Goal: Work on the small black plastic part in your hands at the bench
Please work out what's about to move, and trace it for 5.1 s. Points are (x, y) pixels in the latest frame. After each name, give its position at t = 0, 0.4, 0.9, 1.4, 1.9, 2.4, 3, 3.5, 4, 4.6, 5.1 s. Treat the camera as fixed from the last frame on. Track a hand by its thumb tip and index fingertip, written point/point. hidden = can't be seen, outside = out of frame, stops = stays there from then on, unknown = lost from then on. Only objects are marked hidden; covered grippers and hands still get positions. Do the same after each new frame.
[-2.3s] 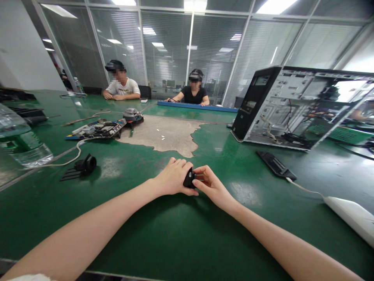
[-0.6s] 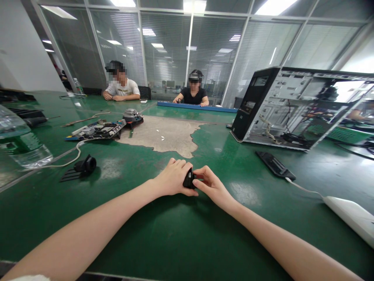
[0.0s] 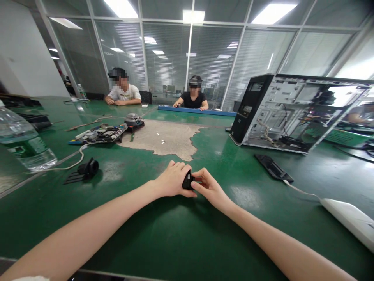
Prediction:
right hand: (193, 184)/(195, 179) (191, 186)/(193, 177) (192, 184)/(192, 176) (192, 182)/(193, 175) (192, 183)/(193, 175) (222, 162)/(225, 154) (274, 157)/(285, 154) (265, 166)/(279, 160) (265, 170)/(274, 152) (270, 169)/(275, 152) (278, 168)/(280, 151)

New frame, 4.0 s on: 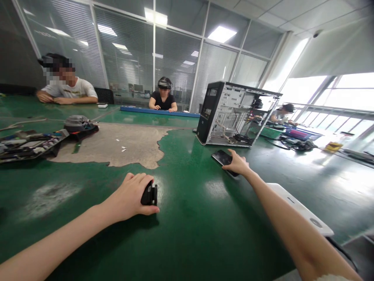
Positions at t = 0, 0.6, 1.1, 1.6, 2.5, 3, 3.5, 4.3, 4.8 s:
right hand: (224, 167)/(229, 150) (227, 166)/(230, 150) (232, 164)/(233, 149) (233, 160)/(236, 151) (229, 168)/(239, 158) (204, 170)/(208, 155) (152, 189)/(151, 191) (150, 195)/(153, 188) (151, 197)/(153, 192)

